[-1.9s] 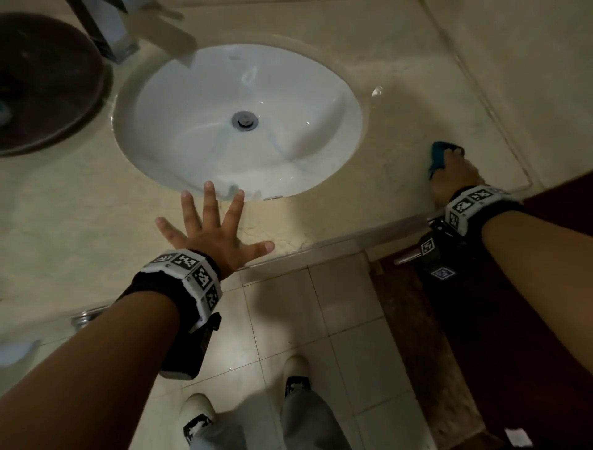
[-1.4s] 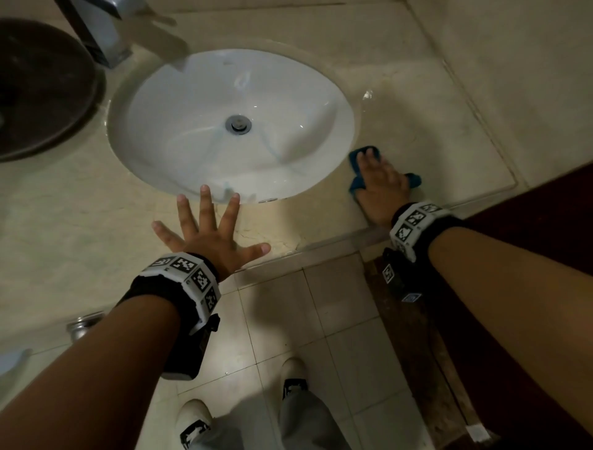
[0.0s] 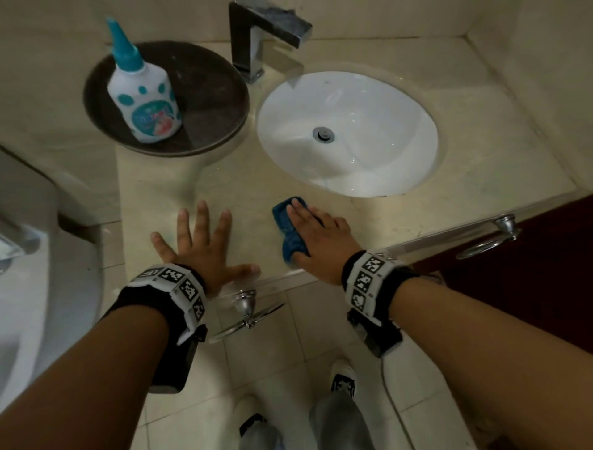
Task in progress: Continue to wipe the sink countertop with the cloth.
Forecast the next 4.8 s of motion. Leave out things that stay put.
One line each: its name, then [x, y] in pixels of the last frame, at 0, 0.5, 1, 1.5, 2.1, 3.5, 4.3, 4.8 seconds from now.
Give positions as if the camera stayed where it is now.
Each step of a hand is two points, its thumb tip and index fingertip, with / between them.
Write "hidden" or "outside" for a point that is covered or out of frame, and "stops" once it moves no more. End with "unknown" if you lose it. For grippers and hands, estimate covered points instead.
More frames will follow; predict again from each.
blue cloth: [294, 227] [256, 221] [248, 216] [239, 173] [224, 187] [265, 180] [169, 224] [258, 247]
left hand: [260, 267]/[227, 211] [259, 268]/[225, 210] [257, 267]/[225, 208] [193, 233]/[159, 188] [201, 251]/[160, 183] [219, 284]/[169, 211] [131, 212]/[132, 188] [212, 242]/[189, 196]
right hand: [290, 250]/[287, 207] [262, 243]/[255, 202] [251, 241]/[240, 199] [246, 193]/[227, 159] [225, 208]/[212, 170] [261, 196]/[253, 166] [181, 238]/[135, 219] [279, 251]/[242, 256]

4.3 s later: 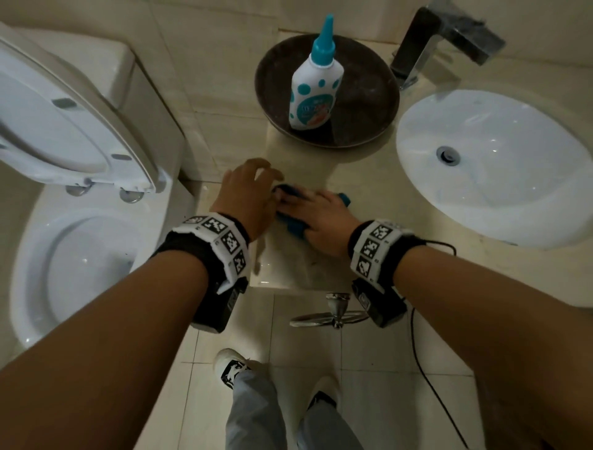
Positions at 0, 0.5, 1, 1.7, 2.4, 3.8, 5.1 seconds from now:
blue cloth: [298, 210] [373, 257] [343, 208] [387, 200] [380, 178] [380, 171] [350, 96]
dark round tray: [327, 91] [327, 91] [327, 91] [327, 91] [327, 91] [321, 84] [228, 54]
white bottle with teal nozzle: [315, 88] [315, 88] [315, 88] [315, 88] [315, 88] [311, 78] [215, 50]
left hand: [277, 192]/[280, 169] [329, 238]/[320, 189] [334, 257]/[317, 189] [331, 238]/[319, 188] [270, 106]/[252, 92] [268, 98]/[257, 79] [182, 96]/[166, 70]
right hand: [305, 226]/[272, 197] [392, 269]/[354, 261] [351, 226]/[323, 196] [380, 219]/[376, 182] [373, 193]/[376, 157] [372, 185]/[372, 149] [339, 116]/[341, 85]

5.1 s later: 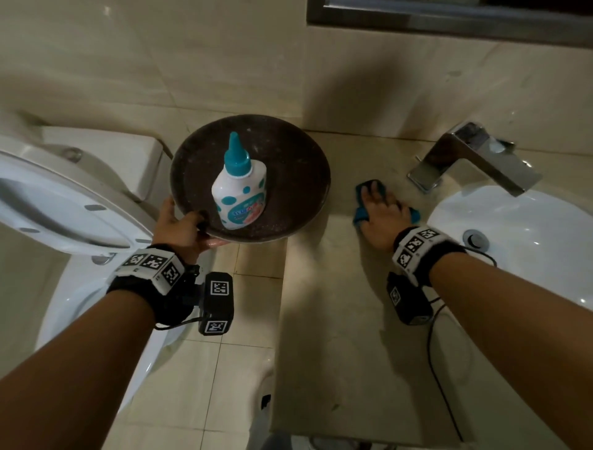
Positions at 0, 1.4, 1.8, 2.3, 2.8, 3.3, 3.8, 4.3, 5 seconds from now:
blue cloth: [372, 201] [353, 169] [321, 210] [324, 287] [386, 237] [372, 224] [387, 250] [391, 261] [394, 266]
dark round tray: [251, 178] [240, 175] [228, 171] [248, 179] [267, 190] [275, 192] [294, 195] [318, 198] [334, 187]
white bottle with teal nozzle: [239, 191] [222, 186] [209, 181] [229, 192] [252, 204] [263, 206] [284, 207] [313, 211] [331, 202]
left hand: [205, 220]/[190, 192] [193, 217]/[179, 189] [183, 215]/[174, 188] [199, 225]/[188, 197] [219, 232]/[209, 206] [229, 233]/[219, 208] [247, 236]/[237, 208] [270, 231]/[258, 203] [288, 221]/[273, 199]
right hand: [361, 222]/[363, 188] [339, 180]/[344, 153] [309, 225]/[283, 199] [325, 313]/[295, 278] [376, 254]/[373, 219] [363, 240]/[361, 205] [375, 265]/[377, 228] [379, 277]/[380, 238] [382, 280]/[384, 241]

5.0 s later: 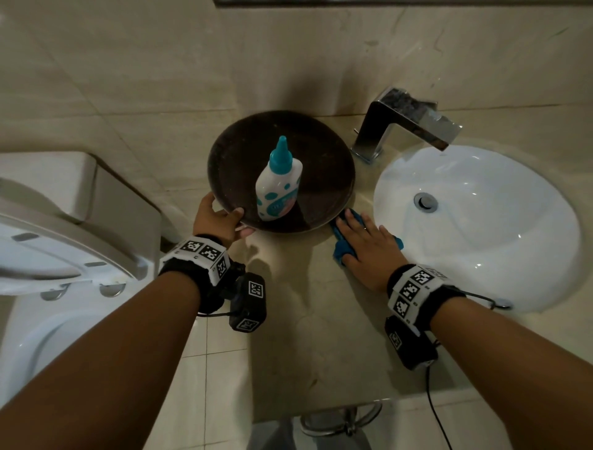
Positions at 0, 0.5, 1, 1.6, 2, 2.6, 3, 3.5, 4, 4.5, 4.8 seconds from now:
blue cloth: [350, 238] [348, 247] [297, 297] [336, 341] [349, 332] [402, 345] [486, 344] [574, 327] outside outside outside
dark round tray: [282, 172] [291, 171] [286, 160] stops
left hand: [240, 212]/[221, 194] [250, 218]/[222, 195] [264, 266]/[249, 235] [326, 355]/[300, 302] [336, 377]/[301, 305] [360, 376]/[324, 304] [470, 375]/[435, 307] [590, 365]/[533, 294] outside/[556, 294] stops
right hand: [342, 252]/[337, 215] [340, 264]/[335, 225] [306, 319]/[273, 289] [349, 344]/[347, 301] [343, 345]/[333, 305] [398, 356]/[400, 312] [480, 360]/[477, 313] [564, 341]/[565, 299] outside outside outside

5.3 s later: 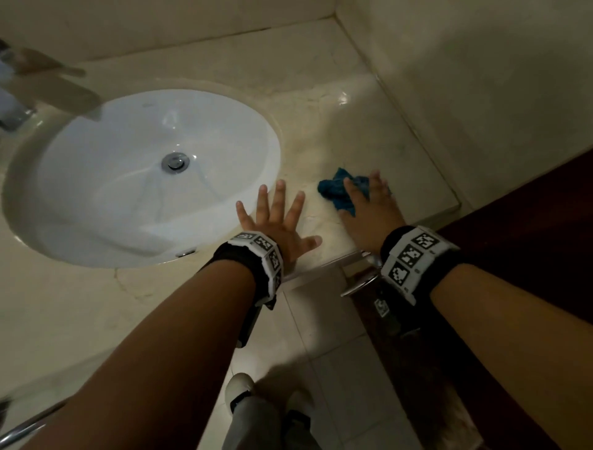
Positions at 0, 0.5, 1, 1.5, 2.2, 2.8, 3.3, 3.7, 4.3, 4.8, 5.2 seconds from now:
blue cloth: [343, 190] [390, 168] [332, 182] [399, 171] [371, 142] [320, 168] [358, 177] [387, 126] [313, 145] [292, 189] [318, 195]
left hand: [321, 238]/[301, 193] [320, 238]/[301, 192] [320, 238]/[303, 191] [320, 237]/[304, 191] [321, 238]/[305, 189] [321, 242]/[304, 191] [310, 247]/[295, 197] [311, 245]/[296, 197] [311, 247]/[296, 195] [293, 259]/[280, 213] [278, 272]/[271, 223]
right hand: [338, 210]/[348, 177] [387, 182]/[397, 155] [341, 189]/[333, 155] [384, 184]/[411, 155] [355, 158]/[365, 122] [317, 188]/[306, 149] [366, 194]/[352, 161] [383, 140]/[393, 122] [314, 161]/[302, 131] [299, 201]/[279, 177] [316, 211]/[310, 179]

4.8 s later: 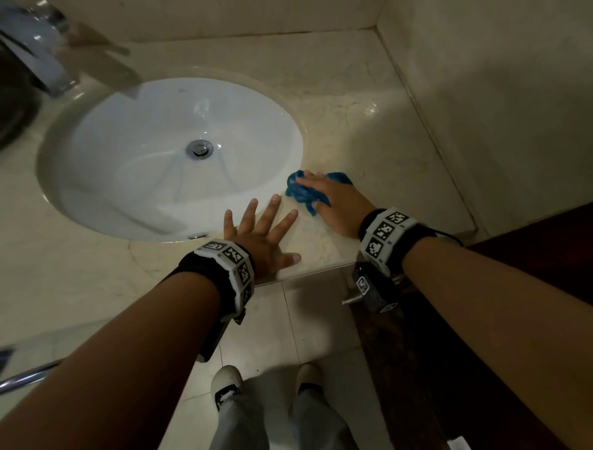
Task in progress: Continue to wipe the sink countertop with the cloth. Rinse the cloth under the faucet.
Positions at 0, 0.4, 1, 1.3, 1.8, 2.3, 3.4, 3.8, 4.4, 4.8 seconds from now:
blue cloth: [310, 189] [335, 199] [221, 228] [156, 165] [73, 115] [79, 107] [99, 101] [104, 111] [75, 105] [82, 103]
chrome faucet handle: [52, 17] [52, 17] [52, 17] [52, 17] [52, 17] [52, 17] [53, 5] stops
left hand: [301, 257]/[295, 211] [285, 268]/[284, 219] [214, 237]/[207, 181] [125, 170]/[129, 138] [53, 99]/[44, 91] [68, 92]/[64, 89] [88, 81]/[94, 83] [88, 80]/[93, 83] [63, 82]/[54, 75] [66, 86]/[56, 78]
right hand: [315, 202]/[299, 176] [330, 213]/[329, 182] [229, 236]/[225, 209] [155, 160]/[146, 138] [100, 79]/[88, 66] [89, 19]/[84, 30] [72, 6]/[78, 8] [103, 53]/[94, 54] [76, 85]/[65, 79] [72, 79]/[73, 90]

